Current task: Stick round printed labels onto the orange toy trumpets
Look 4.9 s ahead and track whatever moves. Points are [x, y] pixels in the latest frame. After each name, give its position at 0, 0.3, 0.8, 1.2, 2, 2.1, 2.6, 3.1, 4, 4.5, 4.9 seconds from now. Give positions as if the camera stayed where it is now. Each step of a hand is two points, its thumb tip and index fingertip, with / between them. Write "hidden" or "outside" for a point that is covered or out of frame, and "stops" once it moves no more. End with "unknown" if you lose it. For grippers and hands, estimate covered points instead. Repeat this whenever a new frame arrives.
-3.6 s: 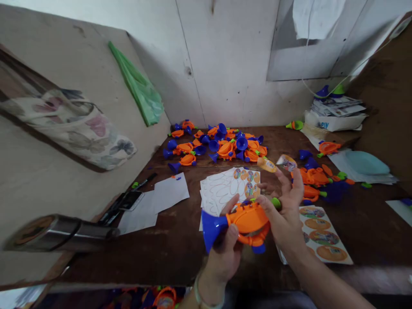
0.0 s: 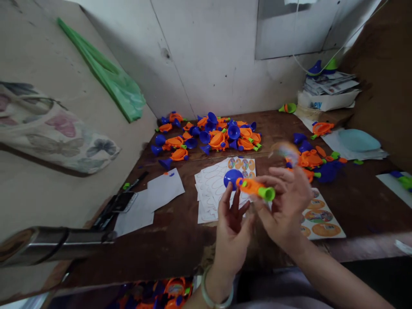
orange toy trumpet: [248, 186] [236, 204] [237, 204] [237, 200] [238, 199] [239, 199] [241, 203] [239, 203] [188, 215] stops
partly used sticker sheet: [241, 168] [241, 168] [241, 168] [241, 168] [241, 168] [241, 168] [241, 168] [241, 168] [234, 179] [232, 182] [231, 200]
oval printed label: [284, 153] [246, 205] [248, 204] [249, 201] [251, 199] [251, 199] [246, 207] [242, 207] [187, 214] stops
oval printed label: hidden hidden hidden hidden hidden hidden hidden hidden [243, 179] [236, 193] [246, 205]
oval printed label: hidden hidden hidden hidden hidden hidden hidden hidden [251, 181] [248, 202] [252, 210]
left hand: [252, 213]/[235, 189] [236, 212]/[227, 192] [246, 225]/[229, 196] [241, 214]/[230, 197] [241, 210]/[232, 194] [240, 209]/[231, 195] [243, 216]/[232, 200] [241, 215]/[231, 200] [218, 211]/[208, 196] [241, 192]/[237, 183] [247, 208]/[241, 195]
right hand: [251, 200]/[285, 172] [248, 208]/[253, 199] [241, 207]/[256, 196] [241, 204]/[258, 194] [241, 202]/[259, 194] [242, 202]/[259, 194] [251, 190]/[267, 186] [250, 187]/[268, 169] [241, 157]/[243, 152] [255, 174]/[258, 164] [252, 191]/[252, 197]

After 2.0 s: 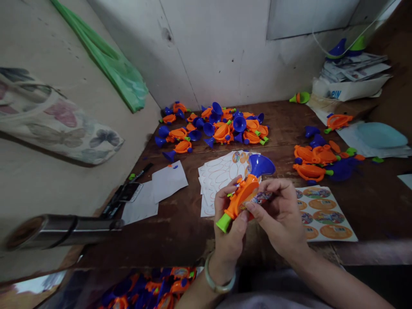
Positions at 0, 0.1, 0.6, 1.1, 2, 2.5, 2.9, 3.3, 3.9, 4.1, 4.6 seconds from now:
orange toy trumpet: [243, 197] [243, 197] [245, 202] [243, 202] [195, 209] stops
partly used sticker sheet: [240, 162] [240, 162] [240, 162] [240, 162] [239, 174] [236, 178] [235, 199] [243, 196] [240, 191] stops
oval printed label: [257, 199] [257, 199] [252, 207] [247, 207] [190, 208] stops
oval printed label: hidden hidden hidden hidden [248, 174] [241, 191] [251, 204] [248, 205] [279, 215] [258, 178] [281, 202]
oval printed label: hidden hidden hidden hidden [256, 176] [253, 200] [257, 209] [260, 216] [259, 204] [259, 203] [256, 200]
left hand: [246, 209]/[236, 191] [245, 209]/[235, 192] [248, 216]/[236, 198] [246, 215]/[235, 198] [221, 207]/[211, 191] [246, 190]/[242, 179] [252, 208]/[246, 193] [231, 189]/[237, 185] [233, 188]/[229, 178] [233, 188]/[228, 177] [233, 187]/[224, 175]
right hand: [246, 201]/[266, 194] [247, 201]/[266, 194] [258, 189]/[275, 186] [256, 185]/[278, 167] [247, 151]/[249, 146] [261, 171]/[265, 159] [258, 190]/[258, 195] [262, 200]/[257, 206] [279, 196]/[281, 189] [274, 199]/[282, 184] [291, 192]/[314, 160]

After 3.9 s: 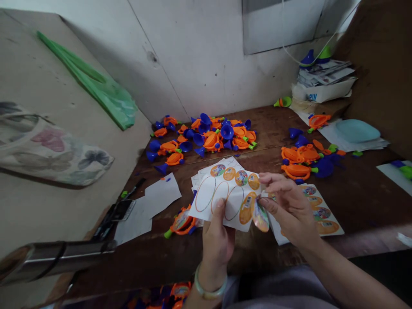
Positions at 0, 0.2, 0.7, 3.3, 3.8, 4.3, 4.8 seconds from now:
orange toy trumpet: [212, 141] [212, 141] [212, 141] [215, 155] [265, 184] [236, 202] [241, 197]
partly used sticker sheet: [225, 197] [224, 195] [223, 196] [234, 170] stops
oval printed label: [260, 216] [240, 183] [261, 203] [303, 132] [306, 132] [307, 132] [265, 159]
oval printed label: [247, 208] [247, 207] [244, 204] [267, 154] [266, 150] [265, 181] [247, 200]
left hand: [220, 195]/[218, 185] [220, 195]/[217, 185] [220, 194]/[213, 183] [222, 158]/[223, 151] [272, 237]/[276, 224] [229, 199]/[221, 182] [252, 225]/[233, 193]
right hand: [260, 198]/[261, 192] [257, 201]/[260, 187] [270, 193]/[285, 162] [268, 177]/[303, 148] [279, 166]/[327, 142] [278, 172]/[334, 140] [253, 193]/[290, 150]

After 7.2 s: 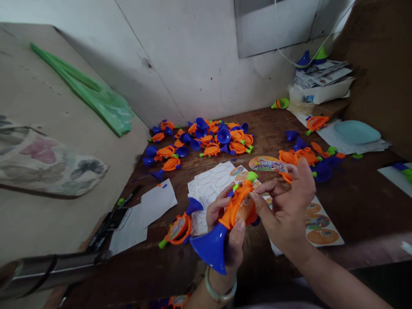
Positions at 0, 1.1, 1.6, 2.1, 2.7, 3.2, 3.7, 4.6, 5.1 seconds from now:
orange toy trumpet: [180, 229] [180, 229] [180, 229] [180, 229] [180, 229] [180, 229] [180, 229] [180, 229] [163, 234]
orange toy trumpet: [237, 208] [235, 206] [228, 205] [226, 204] [226, 205] [225, 206] [223, 211] [182, 233] [178, 235]
partly used sticker sheet: [232, 177] [232, 177] [232, 177] [232, 177] [232, 177] [232, 177] [232, 177] [238, 179] [241, 180]
oval printed label: [267, 165] [238, 200] [238, 207] [235, 204] [231, 212] [229, 212] [226, 212] [181, 232] hidden
left hand: [243, 219]/[230, 203] [235, 214]/[225, 191] [239, 223]/[220, 193] [232, 216]/[217, 191] [229, 222]/[216, 201] [229, 221]/[216, 201] [223, 223]/[210, 203] [166, 238]/[163, 234] [177, 241]/[177, 220]
right hand: [251, 192]/[291, 160] [245, 213]/[272, 171] [236, 211]/[264, 170] [234, 211]/[259, 170] [237, 195]/[237, 197] [236, 192]/[238, 193] [226, 191]/[259, 151] unknown

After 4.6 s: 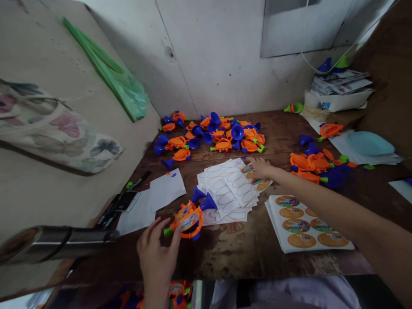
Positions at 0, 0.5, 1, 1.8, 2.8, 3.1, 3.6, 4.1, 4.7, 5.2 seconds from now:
orange toy trumpet: [184, 212] [176, 220] hidden hidden hidden hidden hidden hidden hidden hidden
partly used sticker sheet: [248, 176] [250, 177] [253, 197] [269, 239] [274, 211] [271, 210] [267, 233] [260, 215] [255, 209] [242, 192]
oval printed label: hidden hidden hidden hidden hidden hidden [259, 272] [271, 187] [250, 215] [258, 201]
oval printed label: hidden hidden hidden hidden hidden hidden [253, 210] [257, 214] [251, 239] [252, 218]
left hand: [176, 224]/[172, 220] [185, 229]/[185, 210] unknown

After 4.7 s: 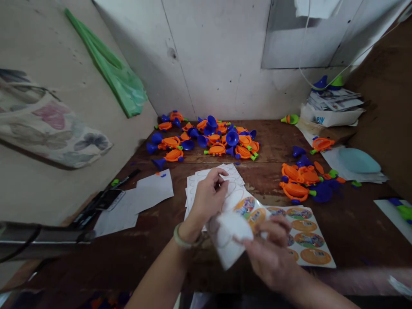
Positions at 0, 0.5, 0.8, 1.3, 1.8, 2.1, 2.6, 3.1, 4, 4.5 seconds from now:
orange toy trumpet: [217, 150] [215, 145] [221, 180] [226, 221] [227, 226] [227, 222] [227, 214] [226, 214] [226, 205] [218, 212]
partly used sticker sheet: [237, 221] [225, 203] [225, 203] [225, 203] hidden hidden hidden hidden hidden hidden
oval printed label: [233, 227] [243, 212] [295, 160] [253, 173] [263, 173] [264, 171] [261, 174] [261, 174] [251, 170] [229, 214]
oval printed label: [230, 253] [235, 230] [265, 180] [240, 236] [236, 225] [236, 222] [235, 219] [234, 220] hidden hidden
left hand: [228, 184]/[230, 179] [227, 149]/[223, 143] [226, 178]/[224, 173] [223, 232]/[218, 196] [242, 244]/[225, 208] [242, 237]/[228, 206] [233, 225]/[224, 205] [233, 229]/[222, 210] [236, 227]/[216, 195] [226, 227]/[215, 205]
right hand: [251, 240]/[234, 248] [250, 238]/[260, 215] [282, 199]/[302, 174] [244, 216]/[265, 180] [241, 214]/[272, 181] [242, 213]/[274, 181] [244, 209]/[272, 183] [242, 206]/[247, 203] [233, 223]/[253, 189] [232, 206]/[243, 203]

